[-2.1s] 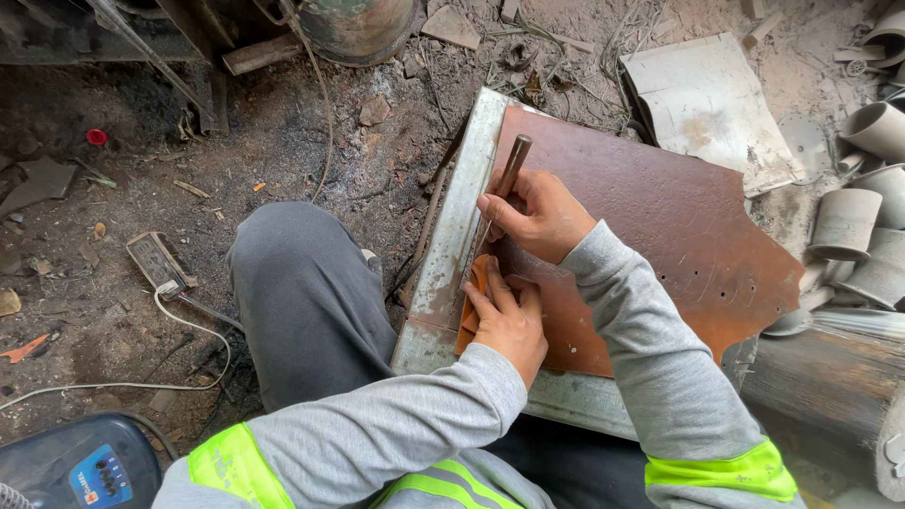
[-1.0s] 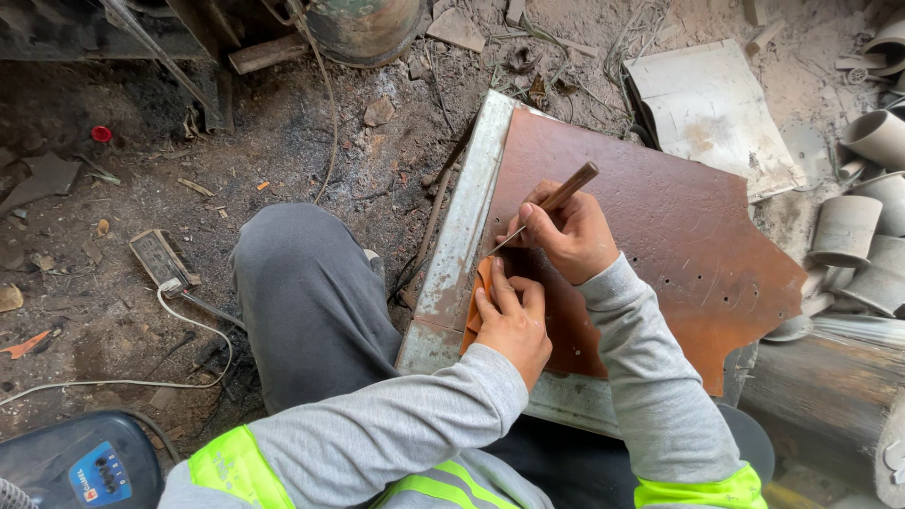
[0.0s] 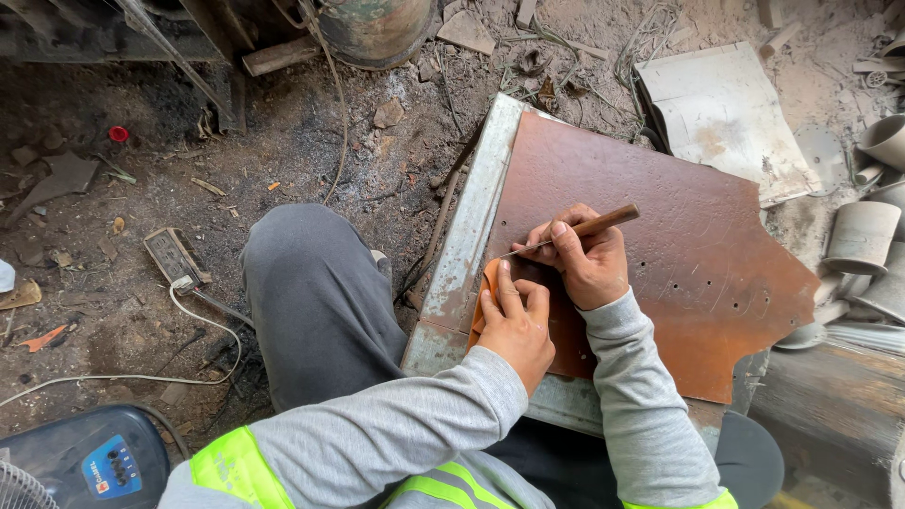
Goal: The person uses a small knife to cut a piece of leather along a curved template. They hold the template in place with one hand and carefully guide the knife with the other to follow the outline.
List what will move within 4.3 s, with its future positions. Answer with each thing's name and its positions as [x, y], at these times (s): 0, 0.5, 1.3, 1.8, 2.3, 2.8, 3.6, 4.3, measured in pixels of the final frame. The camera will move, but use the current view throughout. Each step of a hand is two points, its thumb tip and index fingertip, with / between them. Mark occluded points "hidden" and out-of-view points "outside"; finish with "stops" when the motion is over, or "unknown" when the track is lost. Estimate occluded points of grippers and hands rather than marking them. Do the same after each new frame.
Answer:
wooden-handled pointed knife: [571, 233] [579, 239] [642, 313] [619, 347] [602, 361] [566, 373] [556, 358] [557, 357]
curved orange template: [485, 298] [486, 296] [496, 306] [448, 329] [504, 383] [539, 342] [531, 323] [529, 324]
left hand: [529, 340]/[521, 318] [528, 340]/[519, 318] [496, 354]/[489, 310] [432, 363]/[424, 331] [496, 364]/[494, 359] [492, 258]/[501, 246] [487, 299]/[517, 289] [487, 294]/[513, 275]
right hand: [558, 224]/[554, 235] [564, 230]/[557, 240] [640, 311]/[626, 302] [610, 339]/[597, 332] [579, 350]/[576, 339] [532, 390]/[544, 368] [515, 369]/[531, 346] [510, 371]/[528, 346]

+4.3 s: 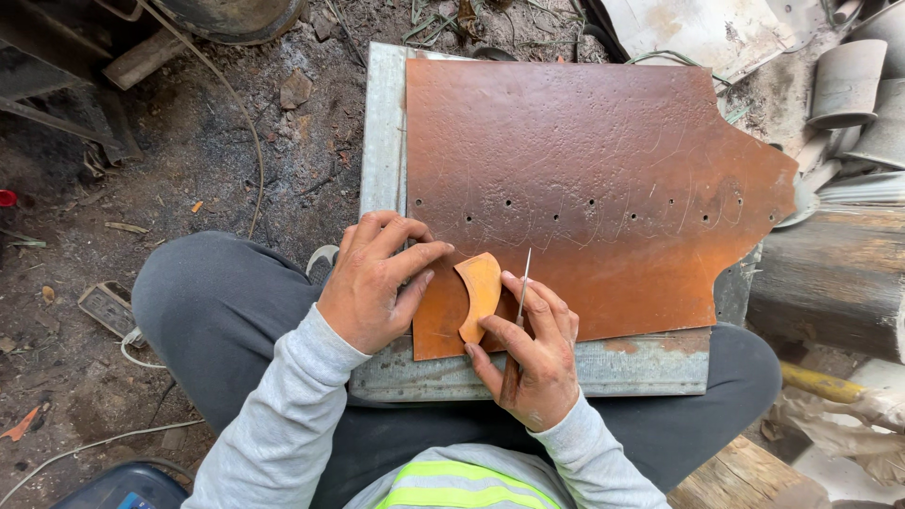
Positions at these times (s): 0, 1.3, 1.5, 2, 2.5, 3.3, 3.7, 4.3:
left hand: [426, 278]/[447, 250] [419, 289]/[446, 269] [419, 290]/[446, 268] [419, 289]/[446, 266] [418, 283]/[443, 258] [420, 289]/[449, 264] stops

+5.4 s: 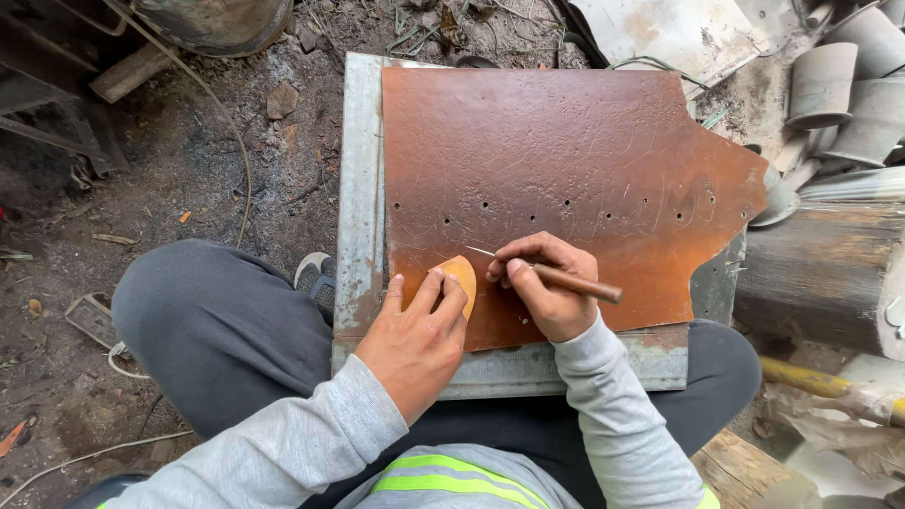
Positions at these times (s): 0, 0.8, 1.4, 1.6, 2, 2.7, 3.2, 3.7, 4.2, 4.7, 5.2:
wooden-handled pointed knife: [549, 274] [538, 293] [500, 418] [488, 436] [586, 322] [480, 212] [500, 215] [525, 215] [506, 231] [454, 260] [446, 257]
left hand: [448, 344]/[451, 301] [448, 340]/[453, 303] [450, 337]/[455, 306] [448, 340]/[455, 308] [464, 339]/[455, 304] [480, 337]/[470, 305] [484, 335]/[472, 305] [493, 336]/[478, 309] [519, 325]/[499, 289] [529, 339]/[523, 320] [527, 337]/[522, 316]
right hand: [514, 264]/[504, 254] [507, 278]/[491, 274] [483, 386]/[475, 377] [472, 411]/[465, 404] [546, 311]/[537, 294] [452, 244]/[449, 246] [465, 240]/[464, 240] [491, 238]/[487, 238] [476, 262]/[470, 252] [444, 286]/[446, 279] [442, 283]/[444, 273]

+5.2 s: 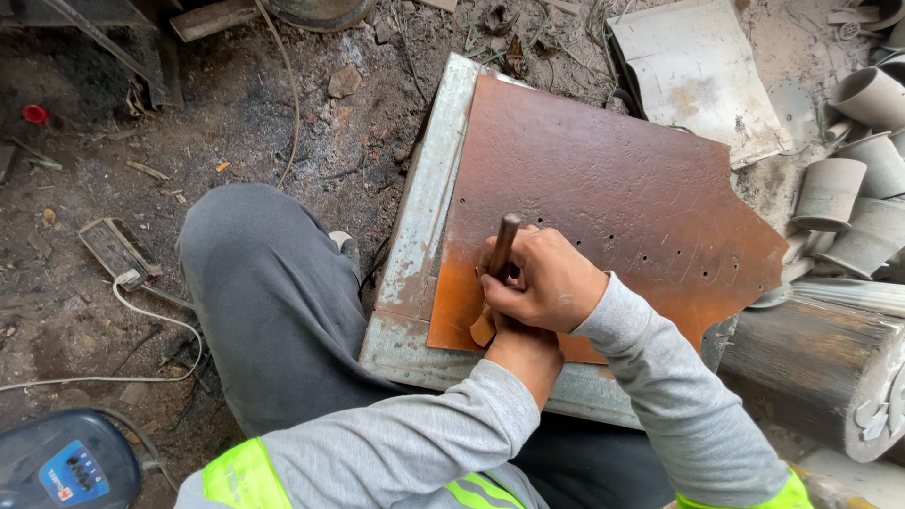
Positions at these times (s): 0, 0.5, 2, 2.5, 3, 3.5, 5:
wooden-handled pointed knife: [498, 263] [529, 244] [495, 432] [528, 422] [624, 389] [598, 383] [554, 358]
curved orange template: [486, 311] [492, 303] [482, 285] [481, 285] [489, 305] [539, 361] [529, 307]
left hand: [536, 358]/[535, 338] [532, 344]/[527, 313] [486, 340]/[486, 325] [487, 341]/[482, 330] [485, 358]/[485, 332] [506, 360]/[519, 337] [489, 270]/[521, 268]
right hand: [489, 285]/[492, 277] [505, 255]/[507, 251] [484, 401]/[487, 394] [505, 398]/[508, 390] [610, 373]/[598, 356] [559, 377]/[575, 355] [522, 353]/[533, 331]

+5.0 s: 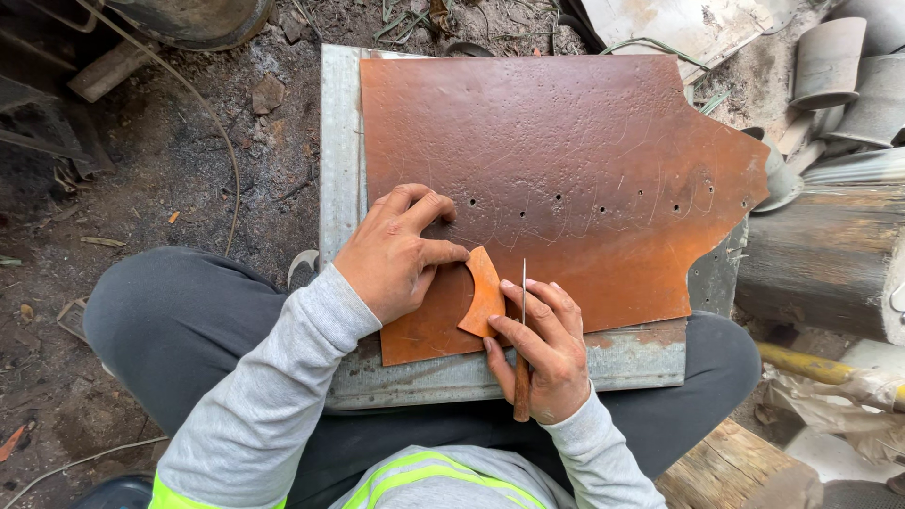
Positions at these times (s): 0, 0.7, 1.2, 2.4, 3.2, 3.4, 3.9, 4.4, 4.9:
wooden-handled pointed knife: [523, 339] [524, 339] [522, 339] [523, 337] [522, 336] [522, 336] [521, 335] [560, 272] [559, 269]
left hand: [433, 266]/[465, 255] [432, 266]/[464, 253] [431, 268]/[463, 255] [421, 272]/[463, 260] [421, 272]/[462, 260] [421, 271]/[463, 261] [460, 307]/[480, 264] [473, 326]/[476, 277] [474, 326]/[477, 274]
right hand: [491, 342]/[494, 317] [490, 342]/[493, 317] [488, 340]/[492, 316] [490, 341]/[492, 315] [488, 340]/[492, 317] [488, 341]/[492, 318] [488, 341]/[492, 315] [523, 256]/[516, 242] [522, 253]/[507, 251]

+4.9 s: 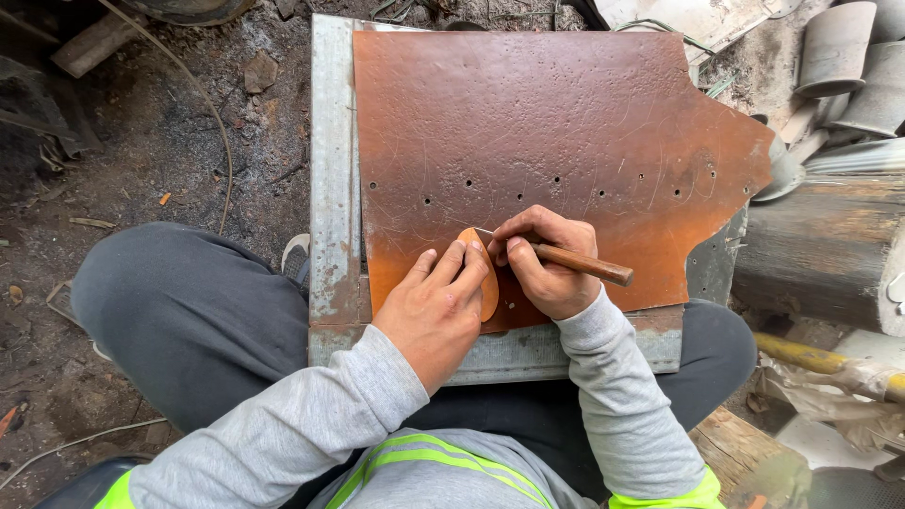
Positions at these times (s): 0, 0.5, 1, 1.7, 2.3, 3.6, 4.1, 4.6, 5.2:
wooden-handled pointed knife: [554, 254] [544, 326] [527, 401] [504, 390] [540, 396] [482, 163] [527, 172] [550, 163] [477, 227]
curved orange template: [482, 277] [480, 277] [479, 281] [480, 281] [483, 283] [466, 242] [472, 251] [472, 257] [474, 260]
left hand: [466, 311]/[470, 258] [464, 311]/[471, 261] [461, 314]/[468, 263] [455, 316]/[452, 301] [467, 313]/[461, 297] [493, 323]/[481, 292] [494, 320]/[485, 291] [517, 315]/[493, 283] [529, 300]/[524, 273]
right hand: [517, 238]/[501, 235] [519, 297]/[509, 286] [506, 367]/[496, 355] [479, 356]/[467, 346] [515, 368]/[504, 362] [453, 200]/[460, 202] [495, 194]/[494, 199] [511, 188]/[515, 178] [460, 253]/[459, 245]

